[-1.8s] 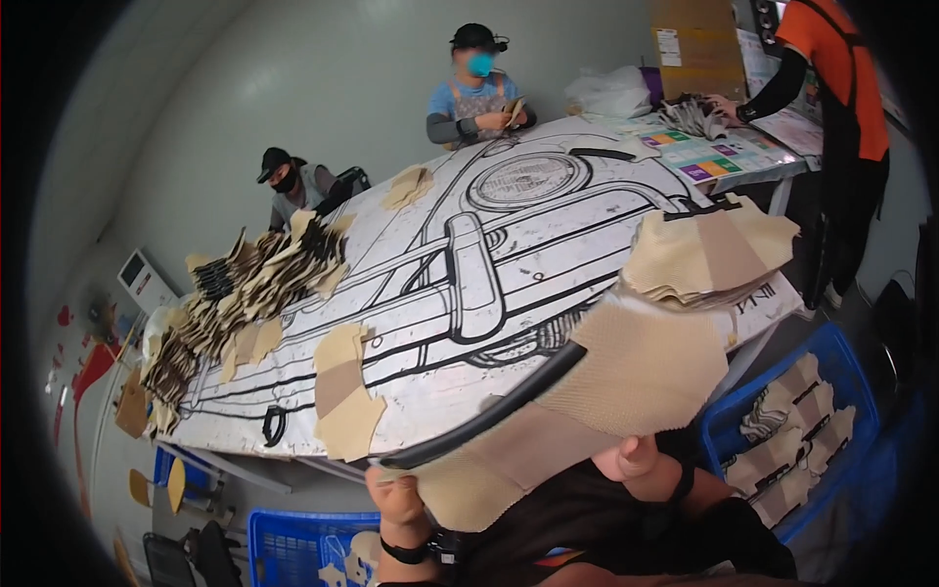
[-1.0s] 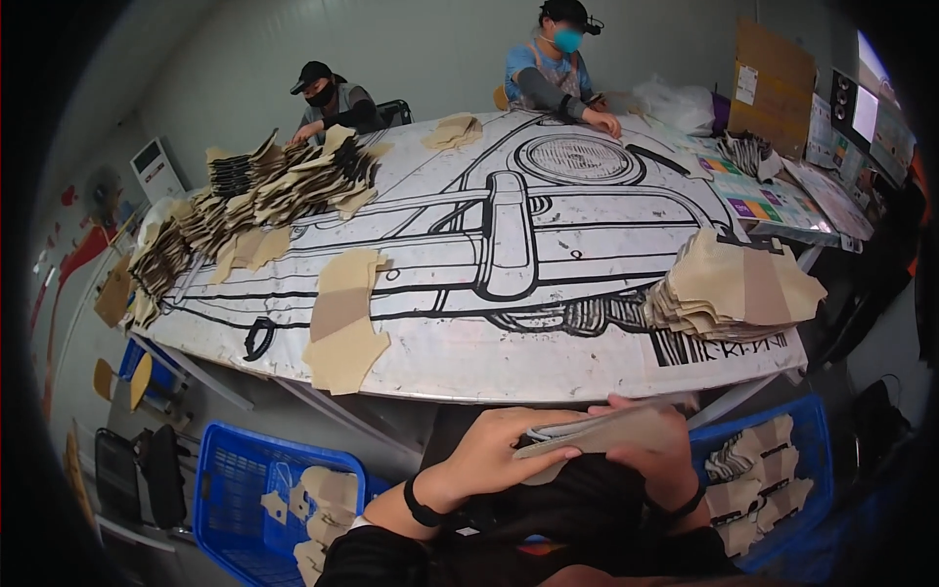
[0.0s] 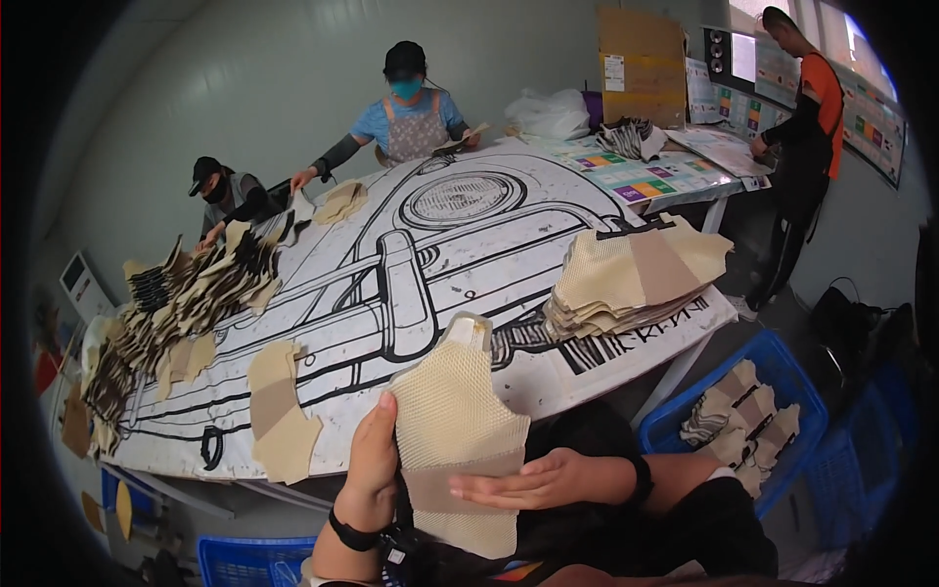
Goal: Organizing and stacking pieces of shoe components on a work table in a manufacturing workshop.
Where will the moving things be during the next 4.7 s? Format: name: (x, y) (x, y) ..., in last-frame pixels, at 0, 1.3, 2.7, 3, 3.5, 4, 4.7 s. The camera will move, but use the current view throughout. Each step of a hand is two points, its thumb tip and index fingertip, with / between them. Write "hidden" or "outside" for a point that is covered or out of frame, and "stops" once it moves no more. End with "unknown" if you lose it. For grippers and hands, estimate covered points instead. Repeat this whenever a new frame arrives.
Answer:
beige mesh shoe upper with brown band: (458, 448) (640, 257) (582, 198) stops
stack of beige shoe uppers: (638, 282) (635, 287) (583, 224) stops
left hand: (384, 391)/(423, 385) (468, 360)/(506, 349) (366, 317)/(378, 313) (359, 313)/(376, 307) (410, 286)/(423, 288) (406, 312)/(415, 312) (411, 311)/(420, 312)
right hand: (507, 471)/(462, 487) (630, 306)/(625, 266) (602, 264)/(582, 206) (546, 280)/(542, 249) (451, 286)/(453, 287) (492, 285)/(494, 289) (503, 270)/(501, 233)

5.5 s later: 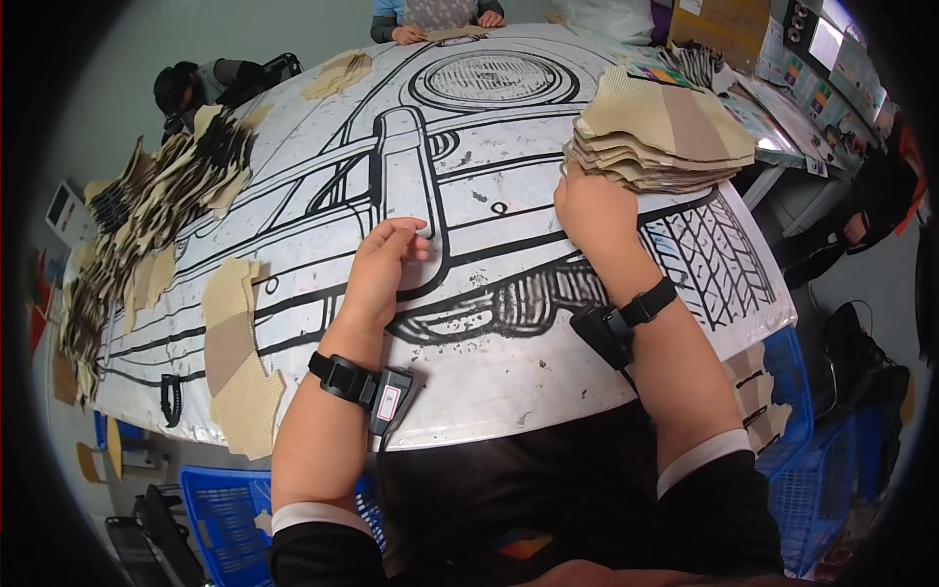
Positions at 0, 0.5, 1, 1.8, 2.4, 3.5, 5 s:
right hand: (567, 187)/(576, 165) (559, 206)/(577, 166) (557, 212)/(575, 174) (598, 213)/(606, 175) (606, 216)/(590, 174) (618, 207)/(599, 171) (611, 205)/(587, 179)

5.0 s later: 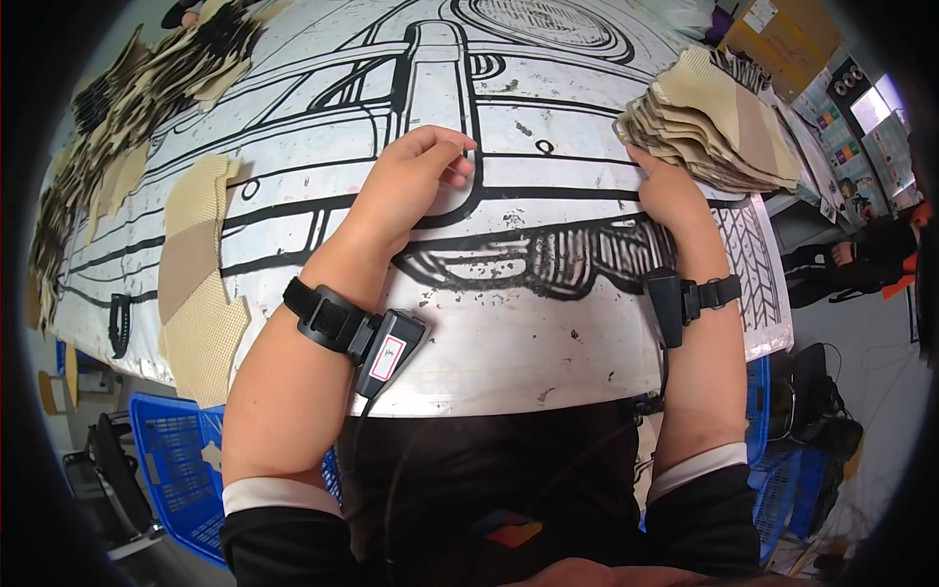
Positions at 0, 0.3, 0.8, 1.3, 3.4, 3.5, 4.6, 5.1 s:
left hand: (456, 143)/(473, 149) (457, 144)/(470, 153) (499, 150)/(512, 154) (657, 76)/(650, 74) (636, 68)/(618, 80) (636, 68)/(619, 79) (640, 100)/(627, 110) (640, 85)/(660, 129)
right hand: (653, 179)/(632, 145) (657, 143)/(649, 133) (696, 121)/(691, 88) (700, 122)/(715, 95) (690, 112)/(705, 97) (689, 112)/(704, 97) (692, 116)/(708, 98) (675, 132)/(696, 98)

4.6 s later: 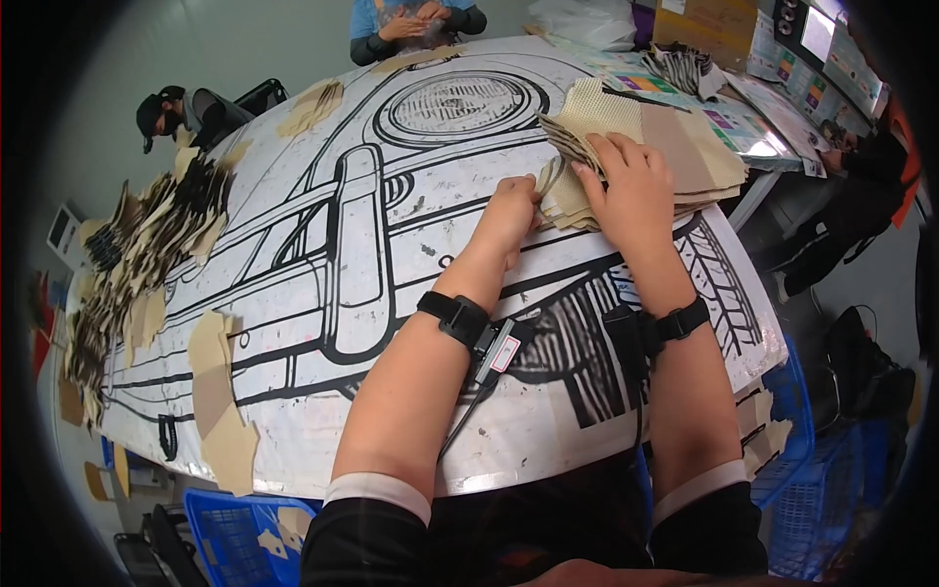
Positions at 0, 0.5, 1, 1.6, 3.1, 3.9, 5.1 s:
left hand: (533, 174)/(534, 182) (526, 159)/(567, 191) (510, 156)/(539, 176) (503, 163)/(527, 182) (431, 132)/(452, 133) (426, 270)/(437, 268) (434, 283)/(437, 276)
right hand: (584, 170)/(596, 141) (574, 194)/(582, 148) (581, 194)/(587, 146) (580, 196)/(585, 147) (530, 242)/(523, 216) (489, 319)/(488, 310) (509, 437)/(485, 434)

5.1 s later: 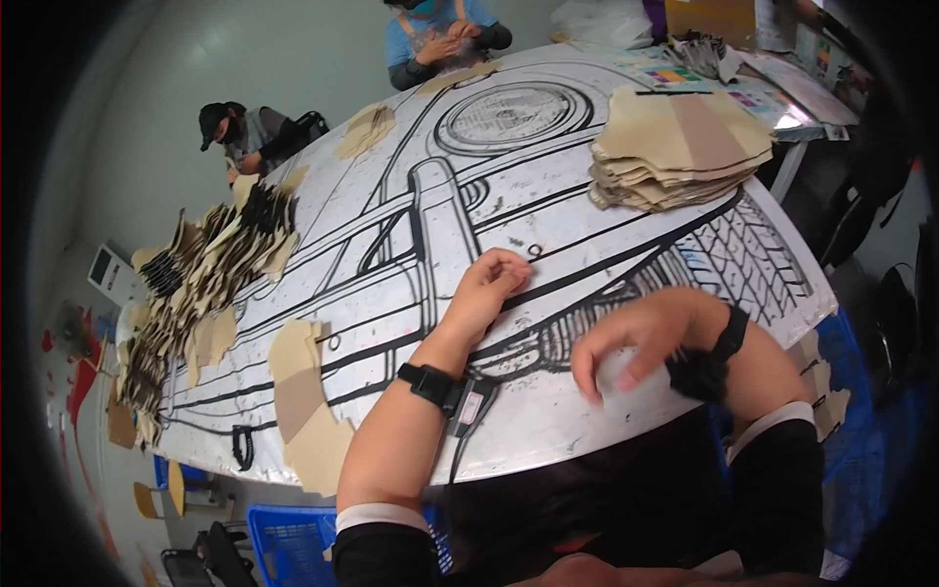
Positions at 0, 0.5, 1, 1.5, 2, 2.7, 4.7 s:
right hand: (619, 384)/(595, 388) (573, 397)/(536, 391) (564, 309)/(555, 272) (573, 318)/(561, 292) (575, 317)/(560, 293) (571, 290)/(547, 255) (621, 222)/(605, 197)

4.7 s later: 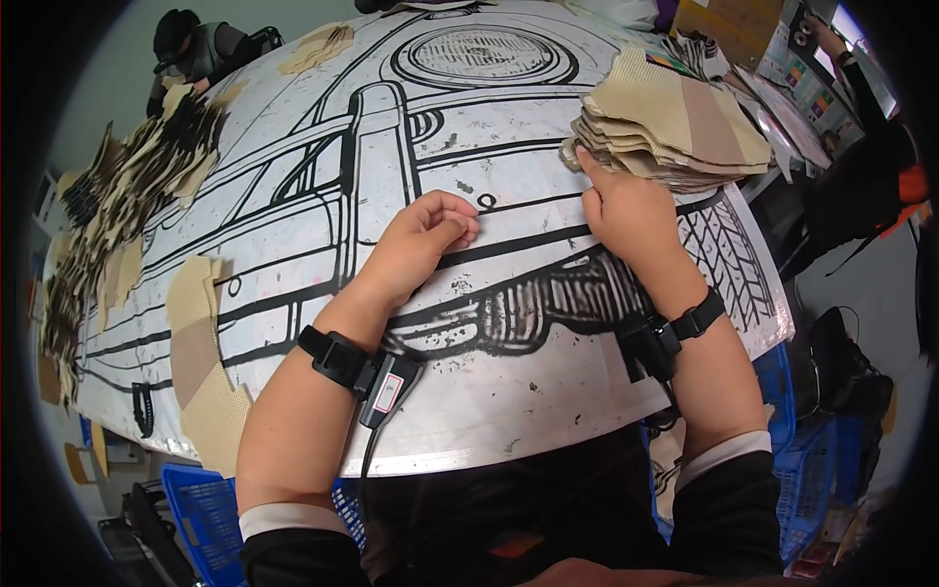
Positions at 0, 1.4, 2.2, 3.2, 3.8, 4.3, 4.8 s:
right hand: (597, 189)/(584, 157) (620, 191)/(610, 150) (621, 185)/(608, 140) (630, 191)/(611, 159) (613, 200)/(597, 174) (607, 200)/(589, 168) (605, 204)/(583, 172)

